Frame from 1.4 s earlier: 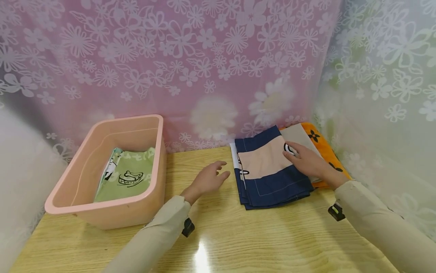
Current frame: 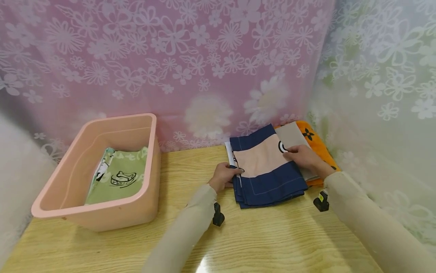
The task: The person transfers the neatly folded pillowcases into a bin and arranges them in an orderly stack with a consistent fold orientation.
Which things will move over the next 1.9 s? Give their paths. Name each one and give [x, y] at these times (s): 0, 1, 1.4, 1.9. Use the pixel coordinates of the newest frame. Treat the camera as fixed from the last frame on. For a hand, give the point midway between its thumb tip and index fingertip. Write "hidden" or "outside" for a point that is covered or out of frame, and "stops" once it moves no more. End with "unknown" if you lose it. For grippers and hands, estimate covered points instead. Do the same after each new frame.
navy and peach folded pillowcase: [266, 166] [263, 165] [257, 158] [247, 152]
left hand: [245, 169] [244, 166] [236, 158] [225, 151]
right hand: [289, 151] [283, 150] [281, 141] [273, 131]

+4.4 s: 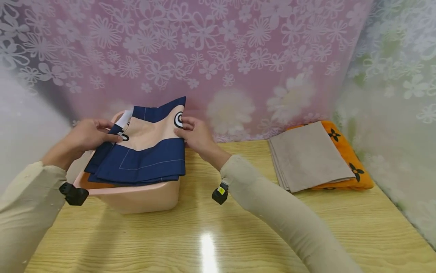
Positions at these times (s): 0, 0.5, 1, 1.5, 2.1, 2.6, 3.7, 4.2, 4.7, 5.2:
navy and peach folded pillowcase: [143, 143] [139, 147] [135, 148] [136, 150] [136, 151] [146, 162] [153, 159] stops
left hand: [128, 134] [126, 140] [123, 145] [122, 147] [123, 149] [128, 139] [178, 136] [203, 151] [222, 161] [238, 171]
right hand: [182, 123] [176, 127] [170, 128] [167, 130] [167, 132] [161, 141] [209, 139] [245, 141] [265, 147] [279, 156]

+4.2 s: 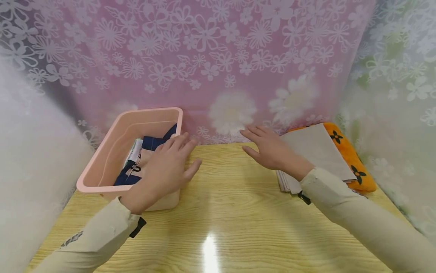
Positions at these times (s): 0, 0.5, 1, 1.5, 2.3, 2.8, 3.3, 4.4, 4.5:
left hand: [204, 150] [222, 161] [239, 171] [248, 171] [263, 165] [268, 159] [273, 158] [293, 165] [291, 165]
right hand: [246, 141] [266, 148] [280, 157] [296, 158] [318, 150] [331, 142] [335, 149] stops

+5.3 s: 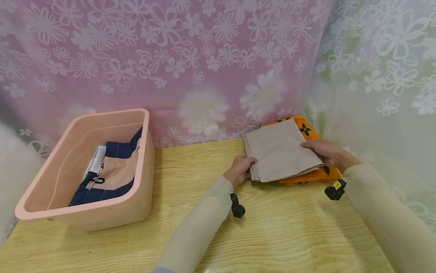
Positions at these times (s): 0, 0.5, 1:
gray-beige folded pillowcase: [281, 150] [281, 150] [267, 141]
left hand: [262, 158] [257, 154] [241, 139]
right hand: [303, 145] [304, 138] [295, 127]

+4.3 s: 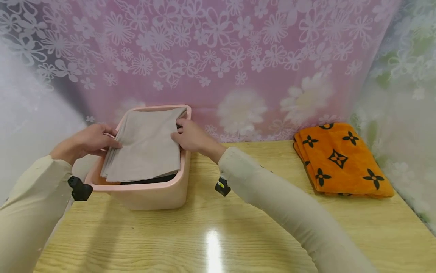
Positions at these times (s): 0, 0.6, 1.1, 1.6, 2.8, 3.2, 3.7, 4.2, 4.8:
gray-beige folded pillowcase: [146, 145] [144, 149] [144, 150] [148, 157] [155, 160] stops
left hand: [129, 143] [129, 145] [127, 146] [132, 148] [175, 130] [197, 137] [224, 148] [251, 157] [260, 162]
right hand: [178, 131] [180, 134] [177, 134] [174, 133] [210, 133] [235, 133] [259, 136] [286, 141] [320, 146]

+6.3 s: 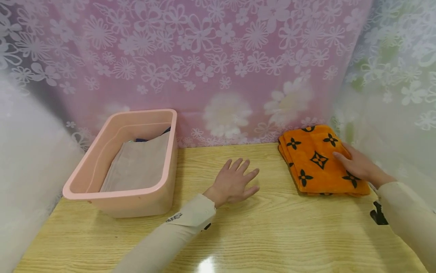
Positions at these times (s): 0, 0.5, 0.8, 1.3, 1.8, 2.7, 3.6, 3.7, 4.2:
orange patterned folded pillowcase: [320, 159] [312, 163] [306, 166] [298, 169] [277, 179] [253, 187] stops

